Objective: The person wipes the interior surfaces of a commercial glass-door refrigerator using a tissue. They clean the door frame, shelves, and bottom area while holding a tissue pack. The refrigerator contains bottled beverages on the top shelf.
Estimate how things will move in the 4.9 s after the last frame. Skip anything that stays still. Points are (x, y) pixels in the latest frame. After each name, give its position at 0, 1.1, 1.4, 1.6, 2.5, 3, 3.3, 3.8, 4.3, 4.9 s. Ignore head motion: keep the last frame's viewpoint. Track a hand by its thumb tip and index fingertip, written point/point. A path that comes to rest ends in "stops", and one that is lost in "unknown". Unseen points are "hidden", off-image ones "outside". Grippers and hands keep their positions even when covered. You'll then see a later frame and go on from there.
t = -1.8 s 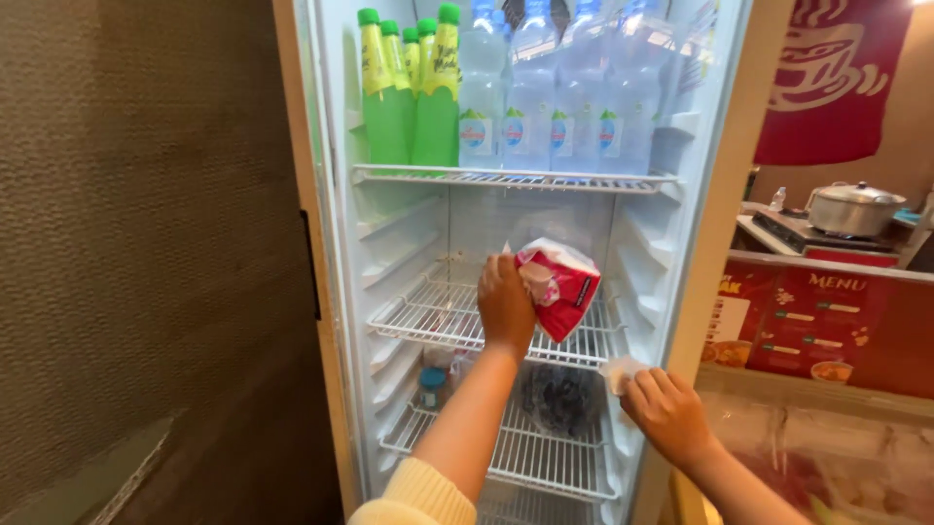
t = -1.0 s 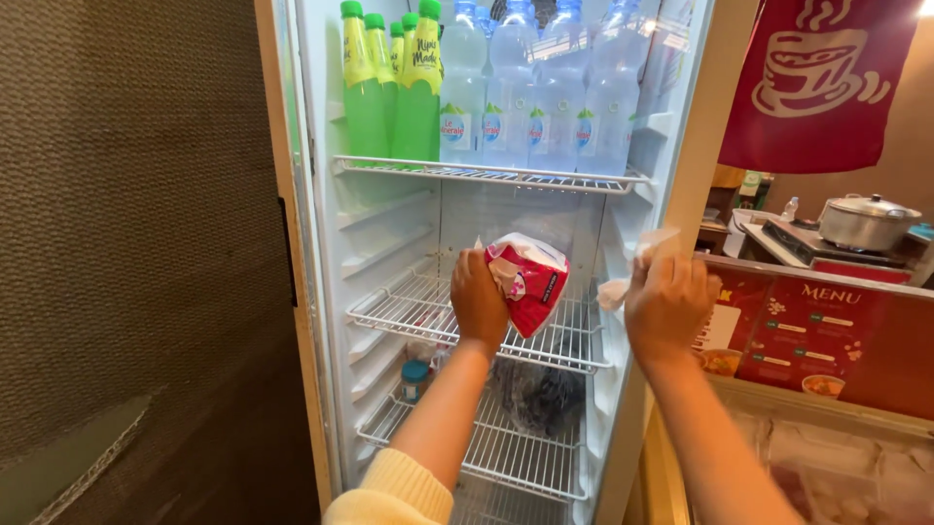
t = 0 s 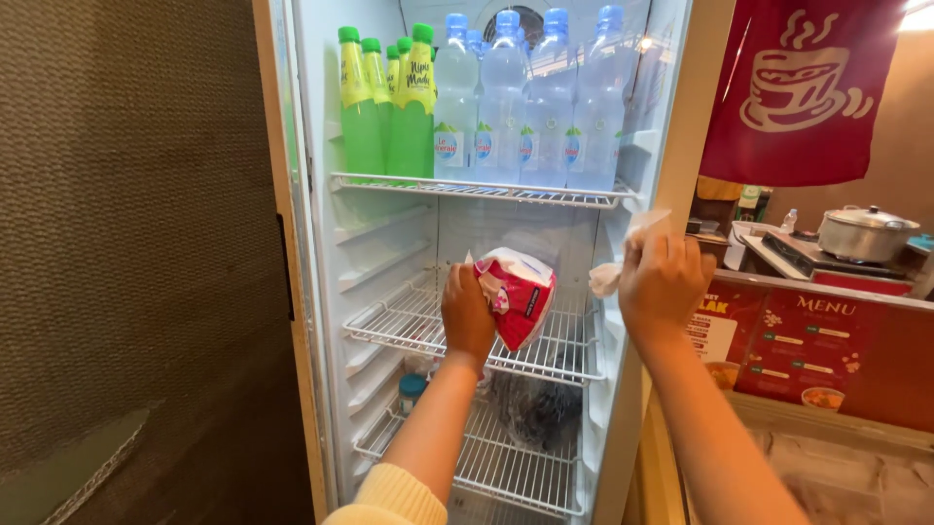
red and white tissue pack: (515, 295) (538, 306) (536, 308) (536, 307) (574, 288) (569, 281) (554, 279) (540, 304) (549, 329) (527, 373)
white tissue: (626, 252) (609, 253) (606, 308) (606, 314) (639, 351) (633, 297) (625, 287) (616, 273) (583, 425) (566, 458)
left hand: (488, 280)/(478, 271) (503, 285)/(497, 274) (503, 285)/(497, 274) (501, 286)/(497, 274) (535, 260)/(532, 247) (533, 256)/(526, 250) (525, 267)/(513, 259) (510, 299)/(500, 288) (514, 323)/(509, 311) (503, 368)/(492, 351)
right hand: (629, 246)/(640, 255) (604, 263)/(615, 272) (614, 296)/(602, 283) (621, 296)/(605, 282) (636, 358)/(638, 352) (635, 311)/(636, 296) (634, 296)/(633, 284) (624, 297)/(620, 288) (605, 453)/(587, 436) (590, 486)/(581, 480)

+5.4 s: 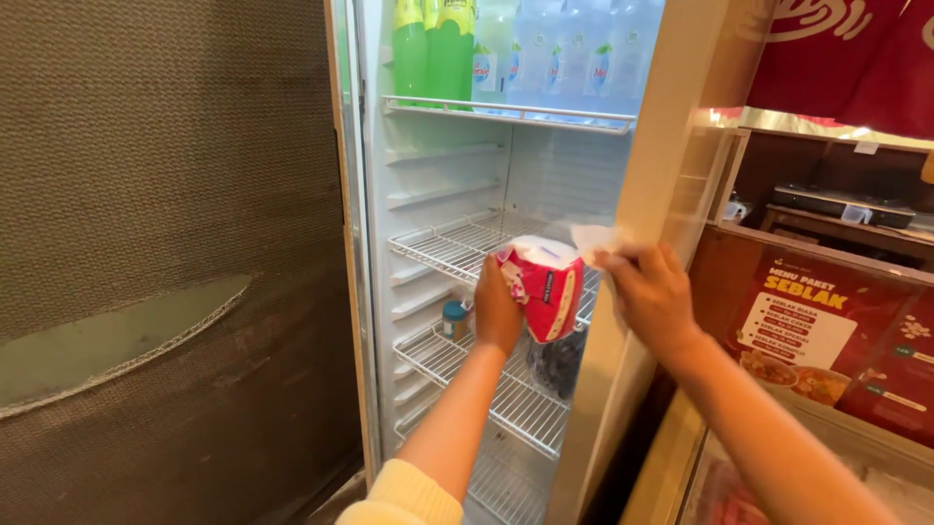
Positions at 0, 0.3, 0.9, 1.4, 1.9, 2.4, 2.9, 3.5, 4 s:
red and white tissue pack: (541, 286) (539, 272) (527, 244) (539, 259) (504, 317) (492, 400) (486, 390) (503, 390) (502, 392)
white tissue: (597, 242) (568, 400) (579, 268) (613, 124) (555, 277) (539, 436) (553, 423) stops
left hand: (516, 278)/(504, 256) (519, 264)/(514, 244) (497, 238)/(492, 217) (506, 246)/(505, 225) (475, 300)/(478, 290) (454, 375)/(467, 370) (466, 377)/(462, 366) (478, 370)/(481, 366) (477, 376)/(473, 365)
right hand: (606, 277)/(600, 267) (586, 412)/(566, 397) (607, 284)/(591, 270) (647, 157)/(618, 137) (566, 308)/(555, 272) (553, 454)/(547, 435) (568, 440)/(567, 427) (564, 446)/(562, 435) (552, 445)/(548, 434)

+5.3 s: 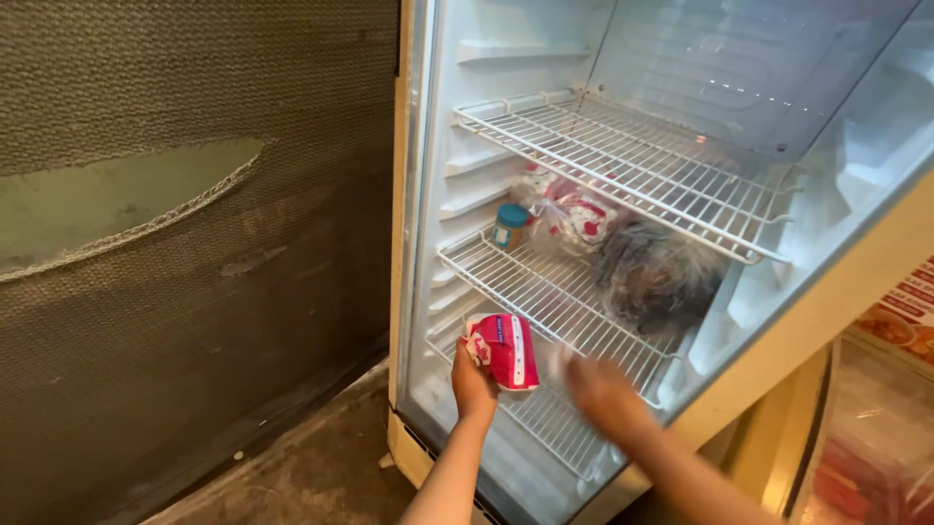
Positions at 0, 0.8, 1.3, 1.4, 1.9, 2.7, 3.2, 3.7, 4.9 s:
red and white tissue pack: (502, 350) (474, 345) (427, 340) (403, 342) (375, 299) (374, 208) (349, 184) (325, 202) (338, 217)
white tissue: (559, 362) (508, 321) (482, 300) (489, 327) (429, 224) hidden hidden hidden hidden
white tissue: hidden hidden hidden hidden hidden hidden (331, 136) (372, 122) (420, 254)
left hand: (464, 343)/(475, 332) (450, 348)/(444, 330) (395, 338)/(391, 325) (373, 337)/(366, 322) (344, 297)/(343, 287) (347, 184)/(363, 182) (333, 153)/(329, 153) (319, 168)/(317, 171) (317, 192)/(316, 200)
right hand: (582, 380)/(574, 357) (558, 422)/(550, 403) (495, 323)/(491, 309) (496, 342)/(490, 327) (444, 235)/(443, 230) (370, 202)/(364, 199) (345, 134)/(351, 124) (379, 98)/(379, 101) (415, 271)/(402, 246)

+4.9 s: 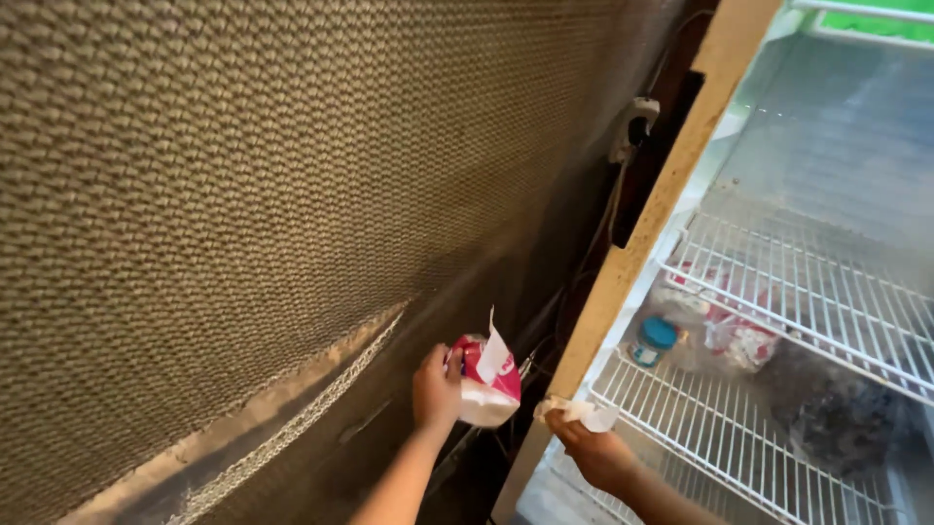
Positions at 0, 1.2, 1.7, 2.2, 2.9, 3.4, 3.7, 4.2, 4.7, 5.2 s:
red and white tissue pack: (486, 381) (481, 440) (476, 436) (489, 435) (494, 409) (495, 402) (499, 391) (499, 392) (500, 406) (499, 407)
white tissue: (578, 414) (610, 378) (642, 395) (651, 413) (654, 409) (650, 401) (607, 444) (654, 374) (616, 447) (637, 407)
left hand: (457, 349)/(451, 355) (447, 420)/(444, 428) (442, 422)/(441, 431) (452, 425)/(453, 423) (467, 420)/(465, 409) (469, 414)/(467, 407) (473, 406)/(476, 404) (480, 410)/(480, 405) (477, 425)/(477, 418) (473, 421)/(473, 418)
right hand: (572, 434)/(554, 403) (543, 421)/(548, 365) (597, 468)/(592, 444) (611, 440)/(593, 408) (608, 446)/(591, 404) (628, 439)/(601, 402) (598, 453)/(577, 418) (618, 414)/(594, 379) (593, 467)/(587, 458) (625, 415)/(610, 405)

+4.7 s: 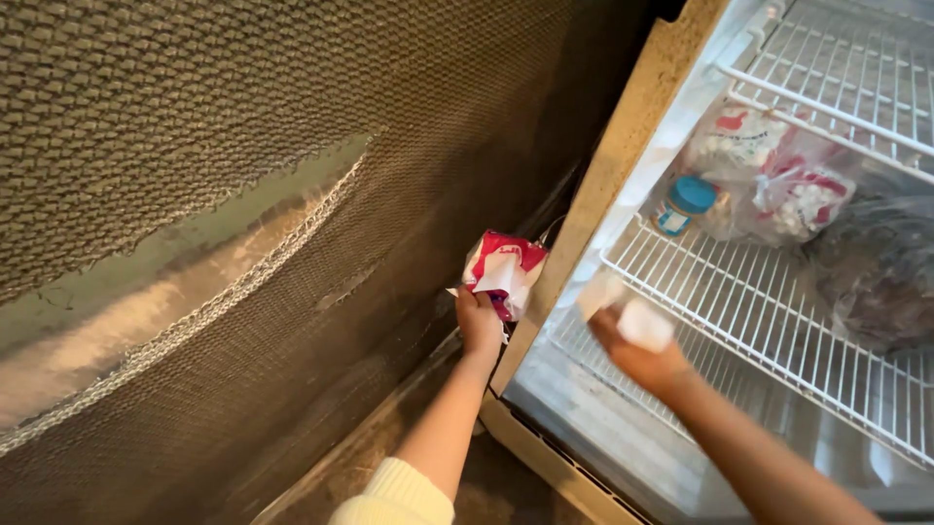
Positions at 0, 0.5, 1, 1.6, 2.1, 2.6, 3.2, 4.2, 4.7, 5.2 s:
red and white tissue pack: (504, 273) (502, 275) (496, 270) (475, 284) (480, 314) (488, 326) (479, 332) (470, 377) (486, 385) (479, 403)
white tissue: (629, 314) (667, 265) (645, 248) (580, 255) (590, 277) (556, 332) (530, 357) (577, 386) (562, 411) (567, 429)
left hand: (478, 291)/(479, 285) (474, 287)/(475, 285) (462, 270)/(464, 262) (469, 271)/(474, 262) (476, 310)/(477, 301) (483, 321)/(483, 318) (477, 324)/(478, 319) (464, 365)/(469, 359) (466, 384)/(473, 378) (459, 387)/(470, 385)
right hand: (601, 333)/(595, 323) (650, 275)/(635, 262) (666, 273)/(665, 234) (584, 287)/(576, 254) (583, 307)/(570, 283) (561, 352)/(557, 339) (535, 373)/(529, 355) (581, 394)/(585, 393) (567, 414)/(572, 411) (574, 427)/(579, 429)

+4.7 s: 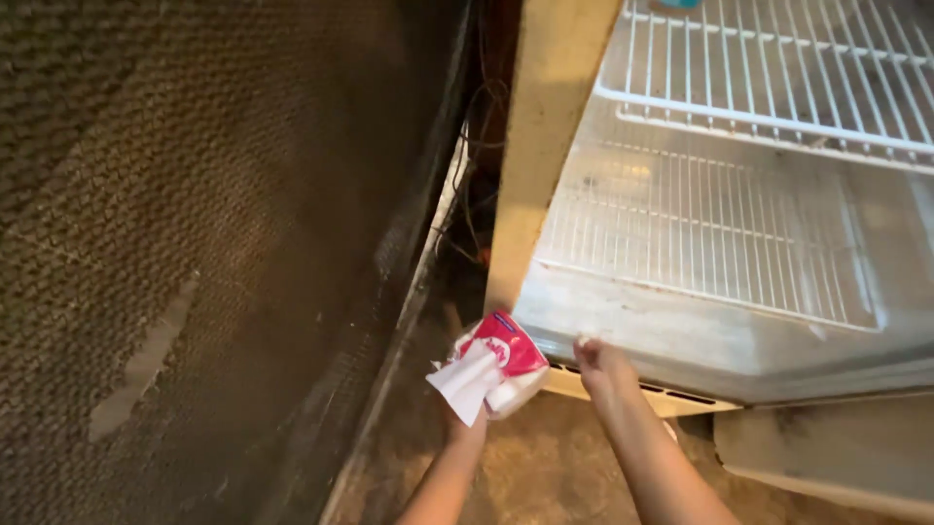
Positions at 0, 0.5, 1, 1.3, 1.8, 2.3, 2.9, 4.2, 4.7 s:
red and white tissue pack: (498, 365) (501, 392) (509, 394) (519, 396) (514, 399) (514, 391) (529, 446) (488, 426) (489, 418)
white tissue: (587, 343) (598, 356) (605, 352) (589, 358) (601, 348) (587, 354) (569, 354) hidden hidden
white tissue: hidden hidden hidden hidden hidden hidden hidden (604, 375) (528, 325)
left hand: (476, 374)/(480, 364) (470, 386)/(482, 377) (503, 403)/(502, 385) (514, 407)/(518, 392) (504, 405)/(502, 386) (504, 403)/(509, 391) (500, 395)/(508, 392) (443, 380)/(435, 392) (442, 373)/(438, 382)
right hand: (594, 343)/(597, 338) (605, 351)/(611, 351) (610, 351)/(616, 355) (601, 358)/(603, 356) (604, 352)/(608, 352) (597, 355)/(601, 353) (583, 354)/(586, 350) (642, 368)/(632, 363) (573, 321)/(561, 314)

